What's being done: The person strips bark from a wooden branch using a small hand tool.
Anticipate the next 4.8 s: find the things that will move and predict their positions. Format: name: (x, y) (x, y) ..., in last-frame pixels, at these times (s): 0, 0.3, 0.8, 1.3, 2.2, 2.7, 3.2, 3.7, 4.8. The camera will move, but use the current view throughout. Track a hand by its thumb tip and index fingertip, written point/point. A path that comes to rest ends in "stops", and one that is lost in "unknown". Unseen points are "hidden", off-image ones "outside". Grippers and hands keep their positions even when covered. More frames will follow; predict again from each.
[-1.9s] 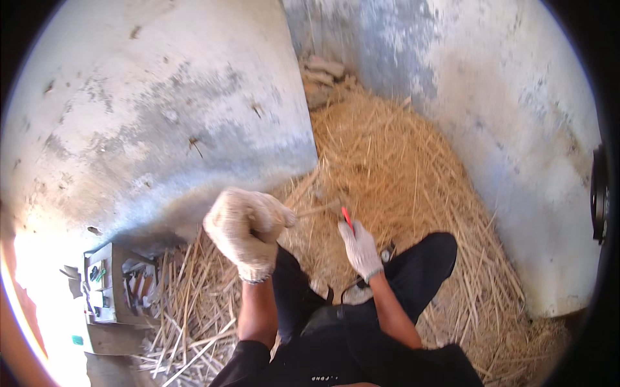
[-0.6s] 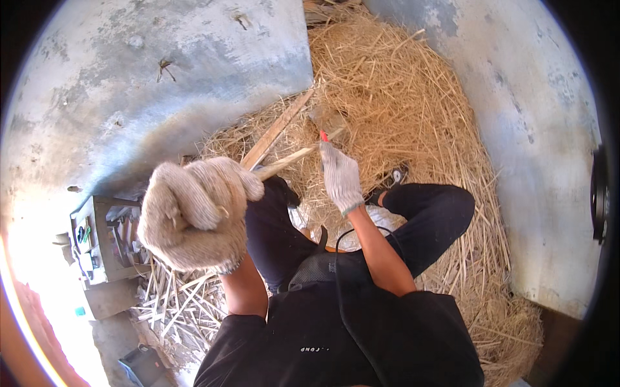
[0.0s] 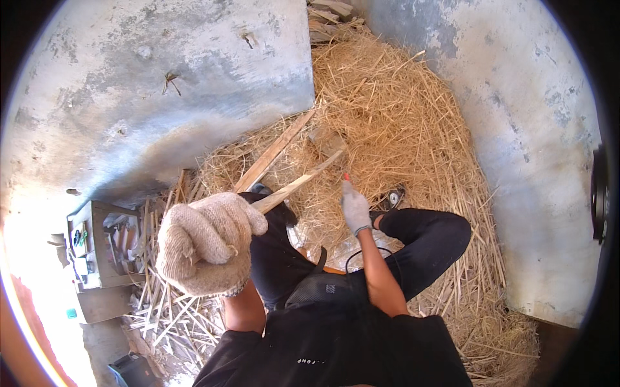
long thin wooden stick: (291, 189) (289, 181) (283, 179) (288, 181) (289, 206) (297, 209) (287, 202) (291, 201) (299, 209)
red-handled knife: (346, 177) (319, 192) (342, 177) (333, 192) (328, 207) (343, 192) (329, 194) (295, 217) (324, 194)
left hand: (162, 232)/(213, 256) (172, 246)/(216, 263) (153, 197)/(195, 231) (144, 220)/(204, 244) (173, 248)/(224, 253) (191, 249)/(234, 251) (194, 242)/(230, 241) (211, 249)/(239, 246) (227, 245)/(241, 237)
right hand: (342, 188)/(343, 197) (315, 199)/(320, 203) (339, 188)/(334, 203) (330, 204)/(336, 204) (323, 223)/(323, 229) (334, 214)/(338, 205) (318, 216)/(326, 219) (295, 238)/(297, 237) (320, 213)/(322, 214)

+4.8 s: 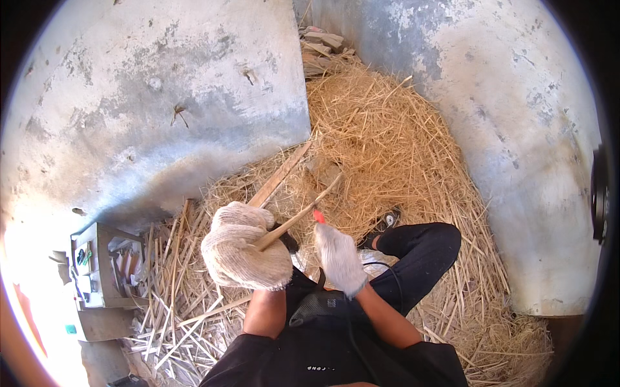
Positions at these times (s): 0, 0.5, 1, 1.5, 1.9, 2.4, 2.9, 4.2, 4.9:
long thin wooden stick: (296, 218) (283, 220) (279, 221) (278, 213) (278, 211) (274, 211) (275, 209) (301, 208) (302, 195)
red-handled knife: (319, 215) (301, 229) (333, 205) (328, 212) (318, 205) (314, 199) (310, 205) (321, 188) (331, 196)
left hand: (240, 246)/(250, 243) (228, 239)/(231, 220) (216, 242)/(228, 223) (192, 237)/(213, 218) (213, 233)/(220, 214) (204, 230)/(214, 213) (205, 229)/(210, 215) (251, 209)/(259, 210) (239, 232)/(252, 233)
right hand: (316, 232)/(319, 234) (300, 245)/(300, 252) (327, 221)/(329, 229) (325, 223)/(326, 230) (316, 215)/(317, 231) (313, 208)/(312, 219) (312, 214)/(316, 226) (321, 199)/(329, 210) (326, 205)/(327, 214)

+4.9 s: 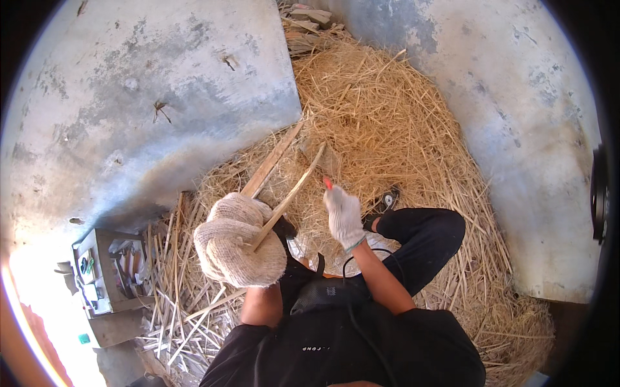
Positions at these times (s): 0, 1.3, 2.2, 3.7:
long thin wooden stick: (288, 199) (266, 209) (281, 208) (279, 208)
red-handled knife: (327, 182) (287, 222) (301, 222) (290, 222)
left hand: (220, 249)/(237, 244) (202, 229)/(217, 229) (225, 229)/(233, 222) (228, 234)/(231, 218)
right hand: (323, 193)/(325, 200) (287, 240)/(292, 240) (296, 240)/(296, 234) (291, 232)/(293, 230)

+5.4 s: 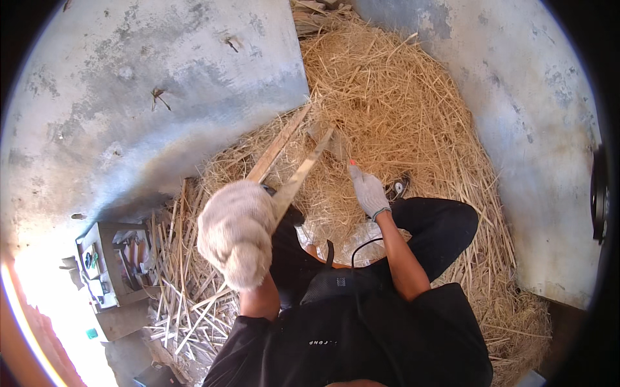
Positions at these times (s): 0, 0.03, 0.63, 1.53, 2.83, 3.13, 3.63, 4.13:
long thin wooden stick: (294, 183) (293, 182) (304, 202) (252, 186) (319, 215) (302, 207) (298, 204) (284, 200)
red-handled knife: (352, 163) (350, 160) (324, 161) (348, 162) (359, 185) (291, 216) (303, 207) (325, 165)
left hand: (256, 254)/(269, 241) (253, 245)/(267, 235) (231, 311)/(255, 270) (133, 280)/(159, 191) (240, 323)/(272, 304) (216, 317)/(258, 301) (211, 304)/(251, 299) (175, 290)/(227, 294)
right hand: (352, 170)/(357, 188) (349, 169)/(353, 186) (313, 174)/(317, 181) (343, 180)/(337, 186) (352, 184)/(356, 193) (305, 221)/(307, 222) (310, 210)/(311, 212) (328, 180)/(319, 193)

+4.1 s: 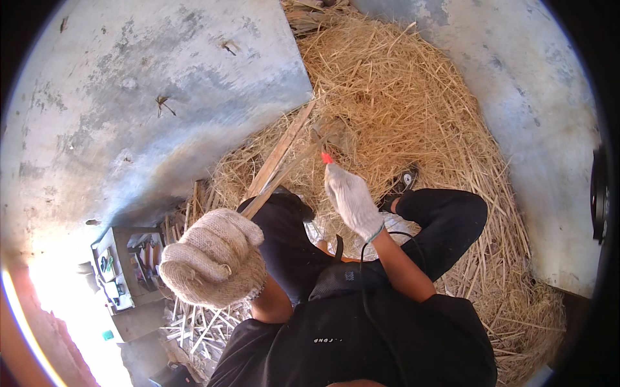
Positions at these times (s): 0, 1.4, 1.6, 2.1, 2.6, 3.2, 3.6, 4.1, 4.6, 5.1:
long thin wooden stick: (271, 187) (266, 171) (266, 163) (260, 157) (260, 164) (285, 177) (277, 180) (259, 154) (260, 147) (259, 156)
red-handled knife: (325, 157) (329, 144) (344, 131) (326, 135) (353, 131) (344, 143) (334, 158) (330, 145) (334, 145) (312, 164)
left hand: (170, 273)/(220, 279) (143, 259)/(198, 271) (142, 252)/(195, 265) (129, 250)/(183, 267) (122, 234)/(167, 248) (232, 186)/(207, 173) (136, 223)/(188, 217) (128, 178)/(162, 185) (116, 183)/(166, 213) (242, 203)/(215, 216)
right hand: (328, 171)/(321, 185) (329, 145)/(336, 158) (343, 134)/(349, 151) (331, 135)/(336, 151) (362, 134)/(353, 150) (345, 152)/(343, 173) (337, 172)/(330, 184) (333, 154)/(334, 176) (330, 150)/(339, 169) (311, 188)/(315, 182)

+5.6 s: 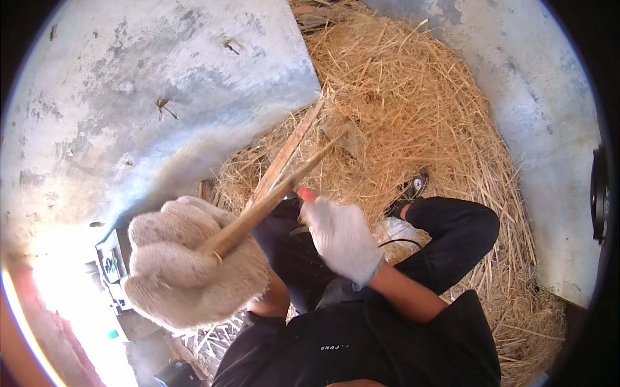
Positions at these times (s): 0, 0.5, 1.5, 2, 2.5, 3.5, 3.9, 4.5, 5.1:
long thin wooden stick: (268, 201) (271, 213) (283, 197) (298, 193) (294, 199) (294, 199) (295, 203) (277, 183) (277, 181)
red-handled knife: (305, 193) (299, 208) (340, 154) (344, 137) (361, 152) (334, 165) (339, 160) (344, 155) (367, 160)
left hand: (240, 268)/(210, 269) (215, 269)/(214, 283) (144, 276)/(188, 276) (146, 279)/(183, 283) (133, 244)/(179, 264) (147, 269)/(177, 277) (119, 251)/(174, 269) (112, 236)/(155, 252) (106, 221)/(133, 245)
right hand: (317, 208)/(317, 204) (308, 222)/(309, 226) (348, 163)/(345, 176) (349, 146)/(345, 166) (362, 151)/(363, 169) (339, 174)/(337, 179) (361, 179)/(366, 184) (342, 164)/(346, 172) (361, 156)/(364, 170)

